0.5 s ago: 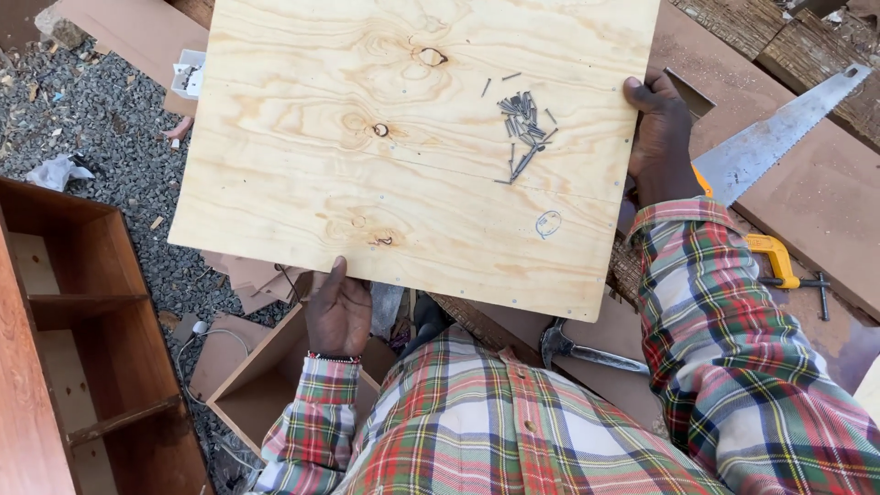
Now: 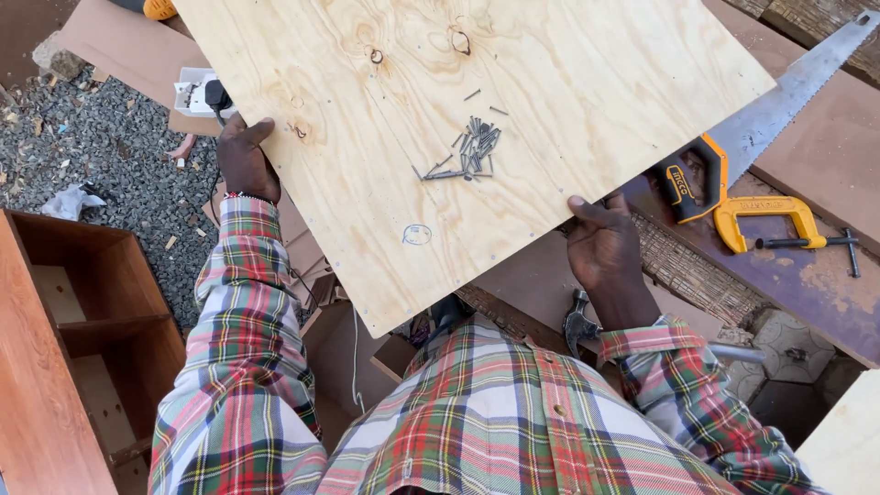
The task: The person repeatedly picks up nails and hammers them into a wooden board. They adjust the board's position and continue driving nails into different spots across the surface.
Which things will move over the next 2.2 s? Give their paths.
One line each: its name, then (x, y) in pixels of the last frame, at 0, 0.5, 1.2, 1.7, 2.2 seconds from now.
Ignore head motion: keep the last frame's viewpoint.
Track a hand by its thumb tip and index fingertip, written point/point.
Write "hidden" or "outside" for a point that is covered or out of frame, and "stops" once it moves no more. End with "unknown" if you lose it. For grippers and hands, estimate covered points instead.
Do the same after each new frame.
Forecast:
plywood board: (443, 117) (475, 127) (459, 138) (486, 125) (493, 133)
hand saw with yellow and black handle: (753, 129) (753, 129) (753, 129) (790, 159) hidden
left hand: (270, 115)/(258, 95) (306, 97)/(300, 89) (431, 115)/(429, 88) (528, 131)/(539, 125) (530, 169)/(539, 126)
right hand: (568, 201)/(593, 182) (600, 244)/(596, 229) (690, 192)/(729, 194) (772, 206)/(805, 203) unknown

